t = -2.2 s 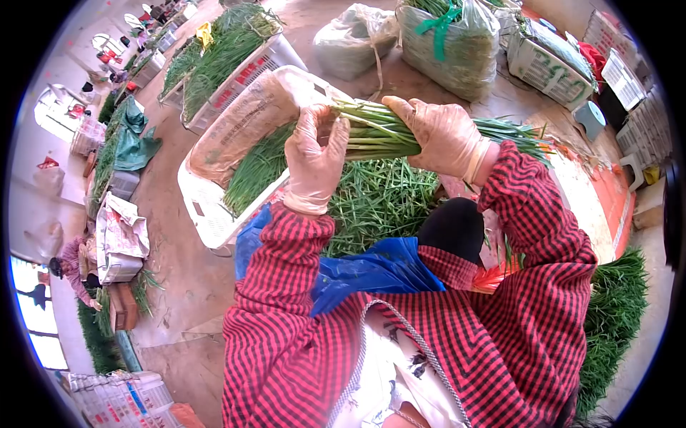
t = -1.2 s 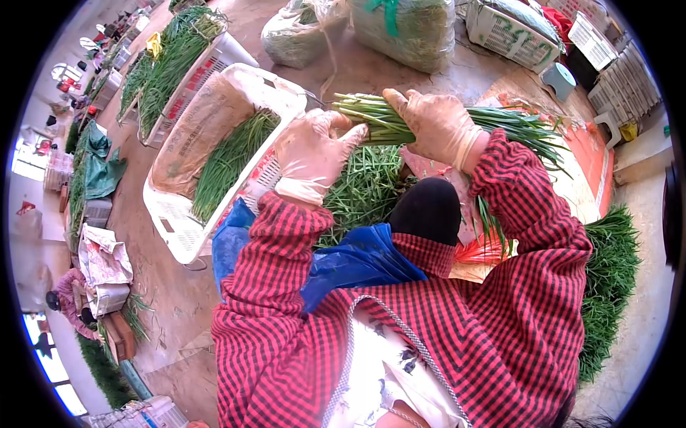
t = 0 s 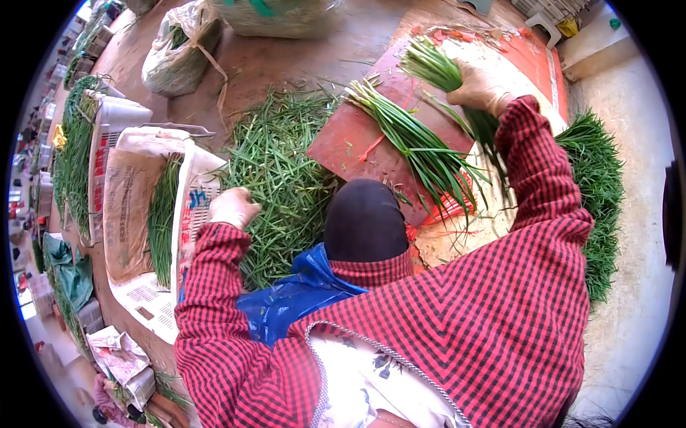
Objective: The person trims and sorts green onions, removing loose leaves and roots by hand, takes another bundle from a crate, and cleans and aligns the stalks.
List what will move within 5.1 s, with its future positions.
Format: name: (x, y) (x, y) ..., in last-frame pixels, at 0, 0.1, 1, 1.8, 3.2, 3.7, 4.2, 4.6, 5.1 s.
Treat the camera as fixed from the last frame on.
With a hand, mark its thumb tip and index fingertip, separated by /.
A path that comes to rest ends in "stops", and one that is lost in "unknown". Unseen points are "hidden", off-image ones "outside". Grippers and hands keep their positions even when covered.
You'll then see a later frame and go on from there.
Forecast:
trimmed bunch of green onions: (463, 91) (447, 93) (423, 89) (373, 180) stops
leafy bunch of green onions with dirty roots: hidden hidden hidden hidden hidden hidden hidden (174, 195) (157, 207)
left hand: (259, 204)/(249, 199) (296, 186)/(285, 176) (397, 138)/(390, 129) (315, 193)/(315, 174) (186, 294)/(190, 300) (202, 288)/(198, 281) (179, 179)/(159, 177) (182, 184)/(170, 181) (158, 195)/(154, 193)
right hand: (449, 97)/(446, 65) (431, 98)/(430, 73) (431, 69)/(438, 63) (379, 101)/(385, 100) (161, 142)/(163, 131) (159, 151)/(160, 135) (144, 162)/(143, 152) stops

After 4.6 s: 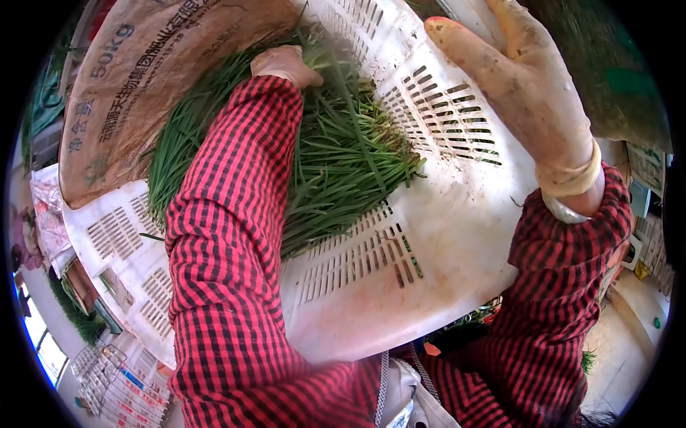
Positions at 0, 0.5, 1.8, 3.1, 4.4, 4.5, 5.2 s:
leafy bunch of green onions with dirty roots: (281, 80) (239, 91) hidden outside outside outside outside
left hand: (318, 79)/(290, 48) (265, 70)/(255, 54) unknown
right hand: (443, 26)/outside (442, 20)/(441, 6) (415, 13)/outside outside outside outside outside

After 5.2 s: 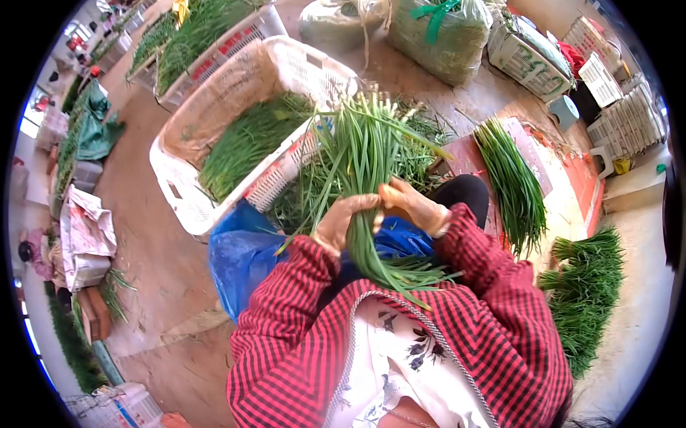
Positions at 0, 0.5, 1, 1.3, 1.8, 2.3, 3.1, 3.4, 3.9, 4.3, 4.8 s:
leafy bunch of green onions with dirty roots: (364, 177) (277, 224) (249, 249) (257, 241) (275, 244) (275, 231) (258, 237) (257, 238) (260, 235) (271, 230) (278, 236)
left hand: (372, 198)/(385, 202) (283, 275)/(287, 232) (260, 298)/(266, 264) (268, 286)/(272, 256) (273, 285)/(292, 265) (287, 281)/(288, 253) (263, 285)/(272, 257) (264, 286)/(266, 257) (270, 288)/(269, 258) (283, 285)/(280, 252) (281, 289)/(273, 258)
right hand: (385, 180)/(368, 177) (343, 102)/(335, 109) (398, 95)/(396, 91) (307, 172)/(307, 166) (390, 84)/(382, 87) (307, 181)/(303, 180) (406, 104)/(401, 107) (371, 146)/(370, 129) (358, 143)/(354, 143) (322, 174)/(313, 167) (338, 192)/(327, 184)

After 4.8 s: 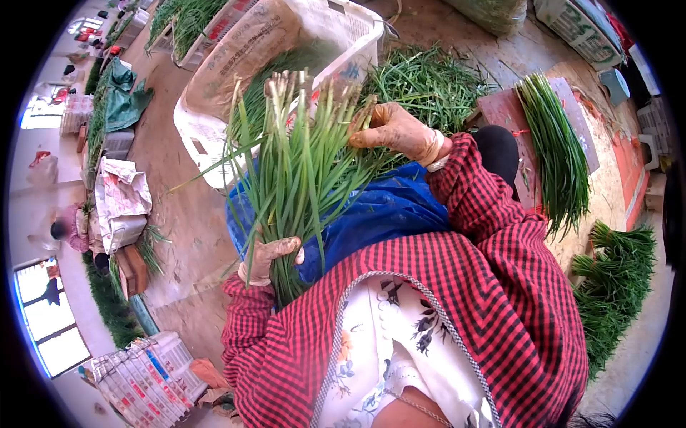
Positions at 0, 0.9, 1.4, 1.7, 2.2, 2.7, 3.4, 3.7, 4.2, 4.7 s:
leafy bunch of green onions with dirty roots: (294, 187) (261, 204) (272, 201) (285, 194) (304, 197) (290, 204) (300, 206) (293, 201) (285, 185) (292, 180)
left hand: (294, 242)/(290, 209) (268, 245)/(277, 221) (281, 249)/(278, 222) (291, 242)/(285, 217) (306, 243)/(302, 217) (297, 244)/(297, 216) (307, 252)/(305, 218) (296, 250)/(293, 217) (286, 236)/(280, 208) (270, 233)/(266, 195)
right hand: (355, 141)/(344, 132) (407, 79)/(410, 58) (361, 96)/(358, 89) (330, 134)/(326, 114) (310, 147)/(311, 131) (377, 99)/(376, 85) (346, 179)/(346, 171) (371, 119)/(374, 112) (352, 137)/(342, 122) (341, 110)/(324, 89)

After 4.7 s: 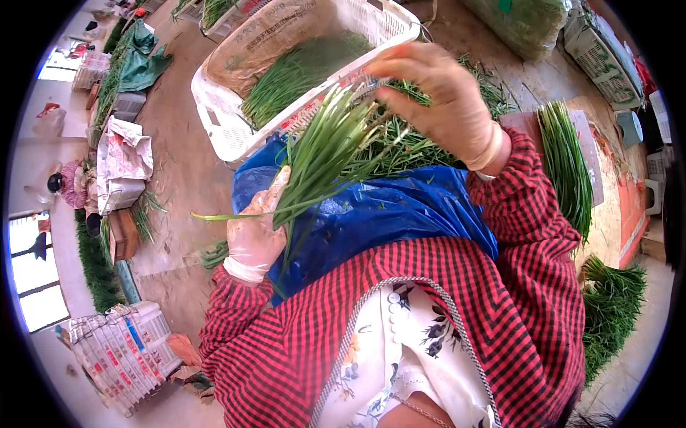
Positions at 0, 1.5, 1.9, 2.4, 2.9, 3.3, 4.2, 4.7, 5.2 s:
leafy bunch of green onions with dirty roots: (313, 163) (295, 169) (293, 175) (295, 175) (301, 188) (333, 204) (321, 194) (289, 182) (300, 184)
left hand: (280, 213)/(283, 173) (263, 206)/(266, 168) (254, 209)/(262, 173) (252, 212)/(269, 174) (254, 208)/(280, 183) (276, 209)/(310, 194) (262, 207)/(298, 185) (238, 219)/(260, 181) (249, 214)/(267, 179)
right hand: (385, 98)/(373, 74) (412, 110)/(403, 118) (417, 109)/(418, 97) (360, 161)/(359, 152) (431, 73)/(426, 69) (369, 128)/(360, 122) (364, 170)/(369, 165) (445, 130)/(438, 114) (376, 162)/(367, 157)

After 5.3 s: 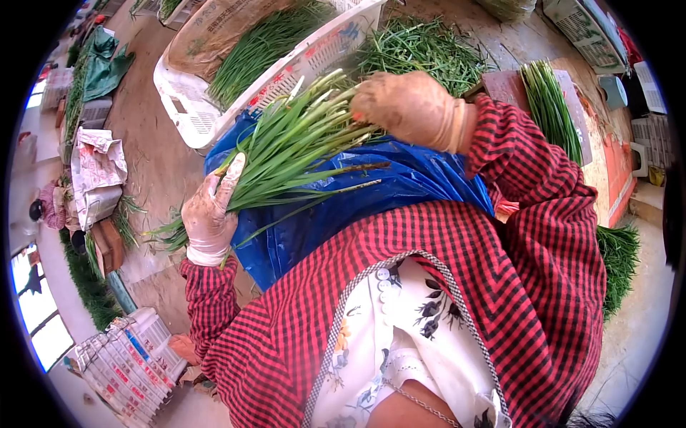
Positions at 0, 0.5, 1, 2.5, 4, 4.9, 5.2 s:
leafy bunch of green onions with dirty roots: (273, 160) (276, 152) (283, 147) (291, 148) (274, 139) (263, 138) (244, 137)
left hand: (227, 198)/(239, 158) (233, 194)/(239, 160) (248, 190)/(249, 158) (264, 203)/(261, 168) (268, 195)/(260, 161) (263, 196)/(258, 168) (254, 190)/(249, 166)
right hand: (373, 115)/(360, 111) (346, 161)/(345, 141) (428, 62)/(416, 52) (338, 85)/(331, 77) (356, 39)/(347, 38) outside (380, 73)/(375, 65)

